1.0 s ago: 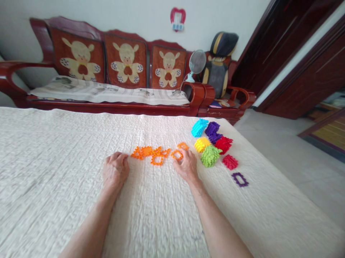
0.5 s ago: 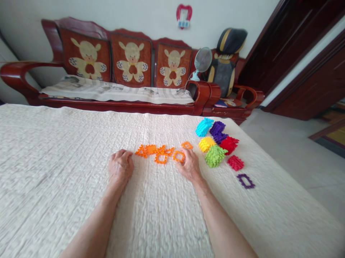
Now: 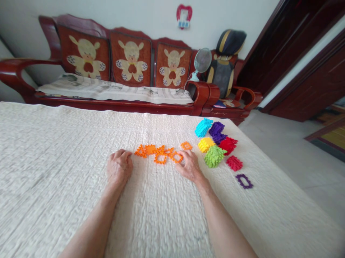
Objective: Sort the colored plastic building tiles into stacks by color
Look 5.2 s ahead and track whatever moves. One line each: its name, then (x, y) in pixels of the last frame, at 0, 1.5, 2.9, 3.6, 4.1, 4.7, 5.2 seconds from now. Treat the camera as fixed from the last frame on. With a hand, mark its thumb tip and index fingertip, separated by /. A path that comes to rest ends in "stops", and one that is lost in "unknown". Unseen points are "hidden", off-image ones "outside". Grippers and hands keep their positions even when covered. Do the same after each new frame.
orange square frame tile: (177, 158) (187, 147) (188, 147) (188, 147) (188, 147) hidden hidden
orange square frame tile: (161, 158) (161, 158) (164, 159) (161, 161) (171, 146) (188, 147) (188, 147)
right hand: (179, 163)/(177, 154) (184, 149)/(190, 143) (163, 157)/(164, 154) (163, 169)/(160, 158) (172, 152)/(173, 145) (185, 147)/(189, 145) (186, 149)/(189, 146)

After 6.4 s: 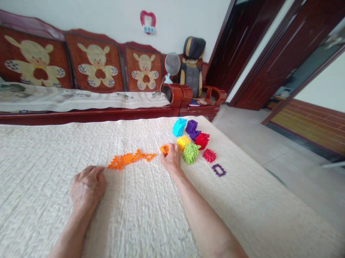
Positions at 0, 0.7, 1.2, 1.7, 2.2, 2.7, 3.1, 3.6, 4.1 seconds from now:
orange triangle tile: (150, 156) (146, 157) (145, 158) (149, 159) (146, 161) (144, 165) (145, 167) (147, 167) (147, 166)
right hand: (164, 153)/(166, 146) (150, 163)/(142, 154) (150, 165)/(141, 156) (152, 159)/(146, 151) (149, 162)/(143, 158) (148, 164)/(143, 160) (141, 171)/(143, 168) (143, 172)/(145, 160) (144, 173)/(146, 163)

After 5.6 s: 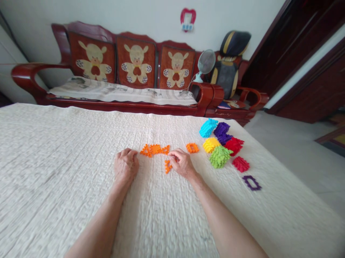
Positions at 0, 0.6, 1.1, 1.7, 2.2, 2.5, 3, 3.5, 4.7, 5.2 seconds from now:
solid orange square tile: (156, 149) (156, 149) (155, 149) (178, 151) (167, 165) (179, 155) (181, 160) (181, 161) (193, 147) (192, 147)
left hand: (133, 156)/(137, 154) (126, 154)/(131, 150) (129, 155)/(132, 151) (129, 154)/(132, 151) (129, 154)/(131, 152) (129, 155)/(131, 152) (128, 154)/(131, 151) (128, 155)/(131, 151) (128, 155)/(132, 151) (126, 155)/(130, 150)
right hand: (171, 157)/(168, 157) (171, 158)/(166, 158) (158, 155)/(152, 147) (179, 156)/(174, 146) (170, 167)/(166, 163) (182, 154)/(178, 151) (176, 162)/(184, 156) (180, 167)/(182, 161) (191, 149)/(195, 145) (169, 154)/(165, 154)

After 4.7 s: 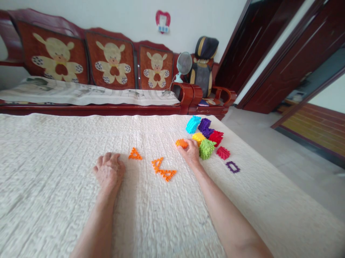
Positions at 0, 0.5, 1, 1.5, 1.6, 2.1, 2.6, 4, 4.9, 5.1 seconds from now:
orange triangle tile: (168, 175) (168, 175) (168, 175) (168, 175) (168, 175) (168, 175) (168, 175) (167, 173) (170, 161) (170, 161)
orange triangle tile: (135, 155) (135, 155) (138, 149) (161, 155) (161, 155) (163, 154) (166, 151) (181, 143) stops
right hand: (180, 146)/(183, 141) (161, 153)/(157, 154) (144, 152)/(141, 154) (168, 154)/(164, 151) (168, 155)/(164, 151) (167, 157)/(163, 150) (170, 153)/(168, 150) (168, 174)/(163, 168) (177, 164)/(171, 156) (175, 164)/(170, 158)

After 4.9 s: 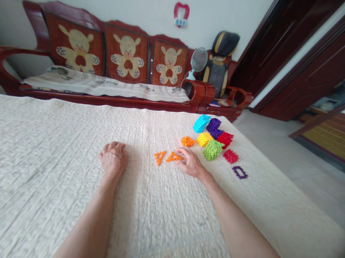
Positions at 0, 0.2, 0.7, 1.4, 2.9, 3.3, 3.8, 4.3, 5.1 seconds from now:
orange triangle tile: (174, 157) (174, 157) (170, 159) (177, 150) hidden hidden hidden hidden hidden
orange triangle tile: (160, 157) (160, 157) (160, 157) (160, 157) (159, 157) (180, 138) (188, 138) hidden hidden
left hand: (121, 149)/(125, 147) (122, 149)/(125, 147) (122, 149)/(125, 147) (122, 149)/(125, 147) (122, 149)/(125, 147) (122, 149)/(126, 147) (122, 149)/(126, 147) (122, 149)/(125, 147) (125, 172)/(129, 163)
right hand: (180, 161)/(175, 152) (178, 161)/(174, 155) (175, 161)/(166, 157) (181, 153)/(176, 146) (159, 164)/(157, 153) (177, 144)/(179, 138) (185, 140)/(187, 135) (182, 145)/(181, 139) (188, 180)/(185, 174)

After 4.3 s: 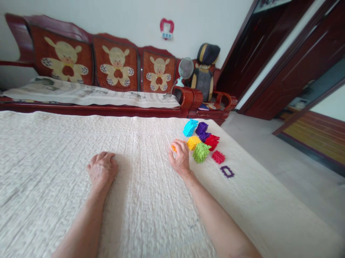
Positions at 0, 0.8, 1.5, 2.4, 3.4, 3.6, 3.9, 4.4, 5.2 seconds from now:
stack of green tiles: (201, 153) (201, 153) (201, 153) (201, 153) (192, 151) (182, 153) (161, 157) (128, 179) (116, 178)
stack of yellow tiles: (194, 143) (194, 143) (194, 143) (194, 143) (194, 140) (184, 142) (168, 147) (130, 155) (132, 152)
stack of orange tiles: (174, 148) (180, 146) (180, 146) (180, 146) (178, 148) (171, 150) (151, 157) (132, 162) (134, 161)
left hand: (111, 158)/(115, 156) (114, 182)/(118, 172) (115, 181)/(119, 173) (113, 181)/(117, 172) (196, 137)/(193, 139) (191, 140)/(188, 141) (171, 145)/(169, 146) (129, 145)/(129, 142) unknown
right hand: (171, 150)/(170, 144) (179, 184)/(175, 178) (179, 183)/(175, 178) (180, 187)/(175, 180) (197, 140)/(194, 138) (186, 142)/(187, 139) (165, 149)/(168, 145) (149, 150)/(148, 143) (225, 154)/(221, 151)

